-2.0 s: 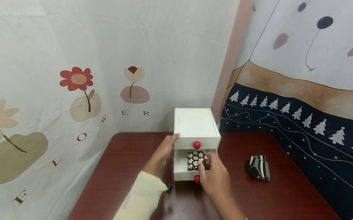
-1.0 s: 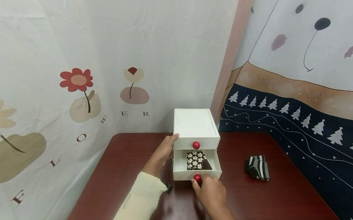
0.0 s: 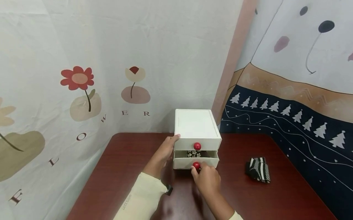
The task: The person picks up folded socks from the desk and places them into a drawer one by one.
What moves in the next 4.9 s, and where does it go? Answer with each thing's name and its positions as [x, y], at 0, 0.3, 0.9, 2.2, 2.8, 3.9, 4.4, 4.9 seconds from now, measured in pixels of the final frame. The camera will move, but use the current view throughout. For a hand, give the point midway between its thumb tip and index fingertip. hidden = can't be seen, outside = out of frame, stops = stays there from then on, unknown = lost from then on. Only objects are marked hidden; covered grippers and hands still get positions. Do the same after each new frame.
white drawer with red knob: hidden hidden [189, 166] [189, 166] [192, 165] [194, 168] [194, 172] [195, 176]
right hand: [191, 171] [191, 168] [191, 164] [189, 167] [189, 169] [190, 176] [189, 182] [191, 188]

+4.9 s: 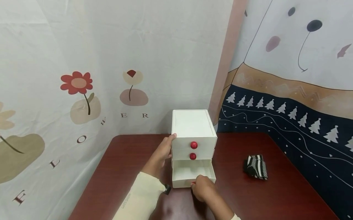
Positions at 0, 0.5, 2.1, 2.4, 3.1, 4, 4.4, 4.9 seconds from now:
folded black-and-white striped socks: [256, 167] [256, 167] hidden [252, 164] [246, 163] [237, 162] [219, 167] [204, 167]

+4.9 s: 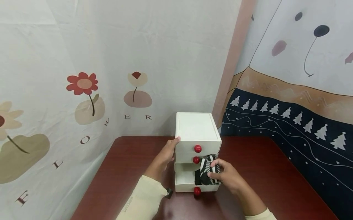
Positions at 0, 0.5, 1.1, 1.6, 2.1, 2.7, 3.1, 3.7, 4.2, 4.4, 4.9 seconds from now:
white drawer with red knob: [195, 179] [195, 179] [195, 179] [195, 179] [195, 179] [195, 179] [195, 180] [195, 178] [194, 171] [194, 170] [193, 168]
folded black-and-white striped socks: [208, 170] [204, 171] [201, 172] [194, 174] [193, 174] [194, 174] [195, 173] [195, 172] [195, 166] [195, 165] hidden
right hand: [205, 172] [200, 172] [197, 174] [194, 177] [193, 176] [192, 176] [190, 188] [189, 193] [188, 181] [189, 179] [189, 176]

